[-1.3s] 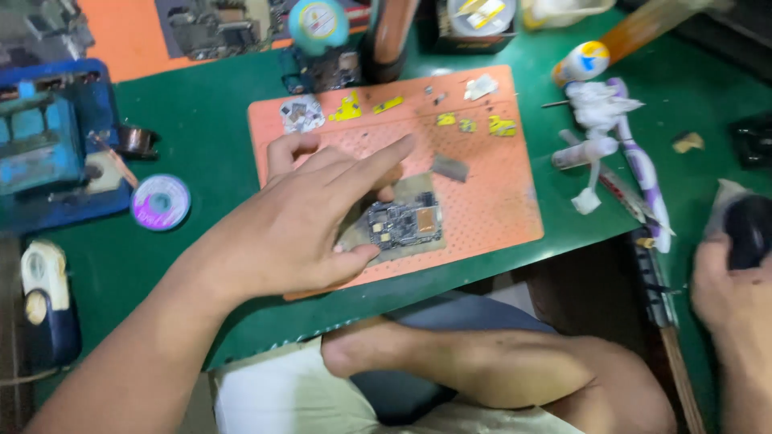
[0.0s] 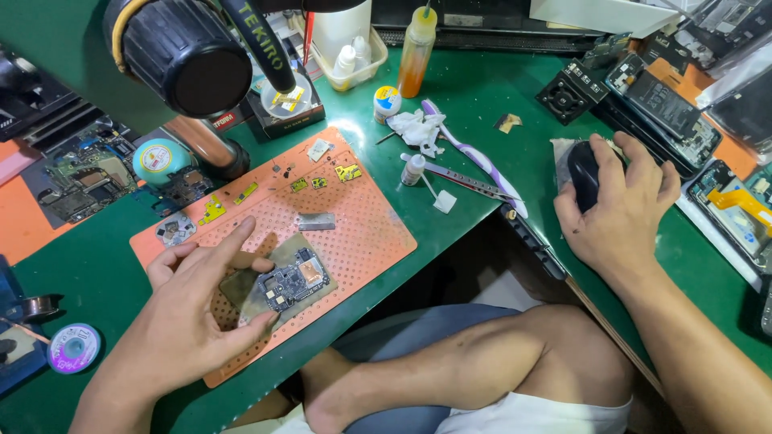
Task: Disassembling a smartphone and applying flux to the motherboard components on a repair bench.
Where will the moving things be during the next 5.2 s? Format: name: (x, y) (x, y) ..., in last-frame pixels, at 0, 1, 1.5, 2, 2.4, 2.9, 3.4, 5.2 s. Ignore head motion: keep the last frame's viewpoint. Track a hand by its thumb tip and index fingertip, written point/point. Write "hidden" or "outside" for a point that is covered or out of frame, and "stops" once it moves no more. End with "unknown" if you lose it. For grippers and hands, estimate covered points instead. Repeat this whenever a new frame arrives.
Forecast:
left hand: (269, 319)/(253, 221) (269, 319)/(253, 221) (269, 319)/(254, 223) (268, 320)/(252, 224) (269, 321)/(253, 225) (268, 321)/(252, 224) (269, 321)/(253, 225) (241, 318)/(231, 230)
right hand: (570, 187)/(593, 143) (570, 187)/(593, 143) (569, 188)/(592, 144) (569, 188)/(592, 144) (569, 189)/(592, 145) (570, 189)/(591, 147) (571, 190)/(592, 148) (313, 353)/(267, 400)

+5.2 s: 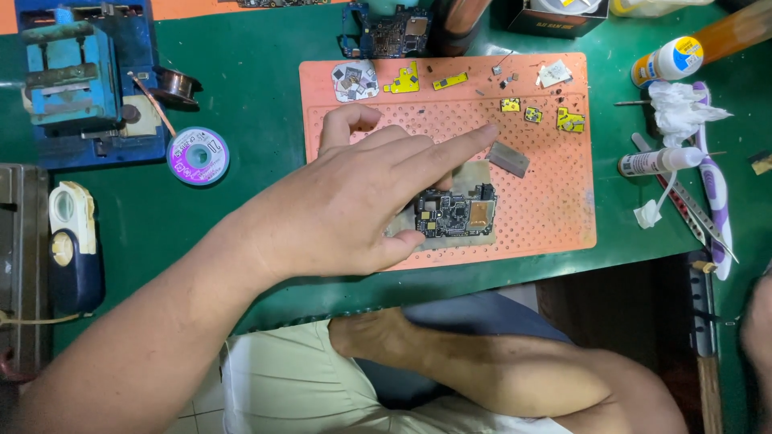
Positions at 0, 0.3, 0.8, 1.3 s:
left hand: (406, 232)/(489, 131) (408, 235)/(486, 133) (422, 240)/(488, 134) (407, 135)/(429, 95)
right hand: (434, 301)/(366, 321) (412, 321)/(361, 328) outside outside

